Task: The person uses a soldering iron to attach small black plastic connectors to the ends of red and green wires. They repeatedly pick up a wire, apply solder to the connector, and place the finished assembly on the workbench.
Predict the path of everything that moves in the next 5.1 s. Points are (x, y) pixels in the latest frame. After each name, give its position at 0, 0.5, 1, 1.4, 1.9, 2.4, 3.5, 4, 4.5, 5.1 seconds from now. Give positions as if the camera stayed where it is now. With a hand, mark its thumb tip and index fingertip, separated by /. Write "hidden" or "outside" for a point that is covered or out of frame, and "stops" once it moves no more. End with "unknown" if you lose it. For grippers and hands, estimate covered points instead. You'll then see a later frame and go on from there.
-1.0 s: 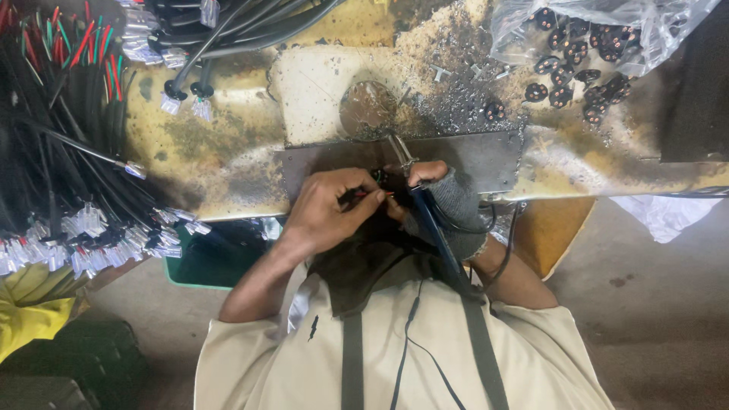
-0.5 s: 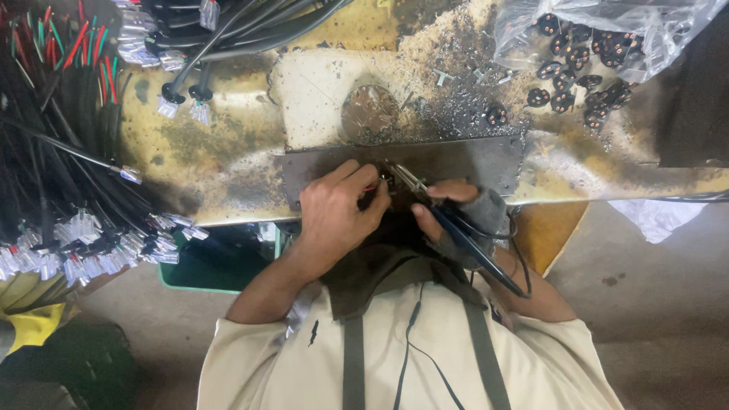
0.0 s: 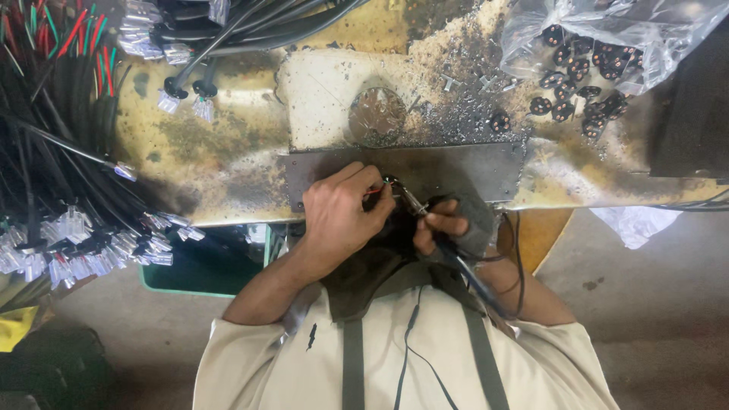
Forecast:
soldering iron: (447, 244) (460, 242) (455, 244) (459, 242) (465, 241) (442, 234) (550, 172) (475, 217) (484, 208) (440, 224)
right hand: (425, 218)/(434, 223) (433, 208)/(435, 211) (443, 210)/(454, 211) (442, 209)/(451, 206) (445, 211)/(455, 210) (426, 214)/(433, 210) (539, 108)/(591, 91) (462, 170)/(493, 171) (462, 160)/(484, 155) (446, 189)/(435, 176)

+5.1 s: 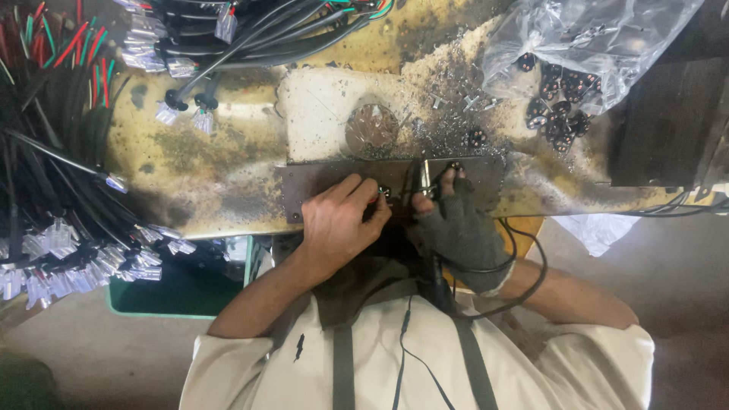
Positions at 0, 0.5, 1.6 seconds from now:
soldering iron: (432, 233) (436, 216) (433, 219)
left hand: (383, 199)/(369, 200) (384, 197)/(370, 199) (25, 184)/outside
right hand: (436, 201)/(427, 189) (400, 194)/(432, 183) (397, 192)/(427, 182)

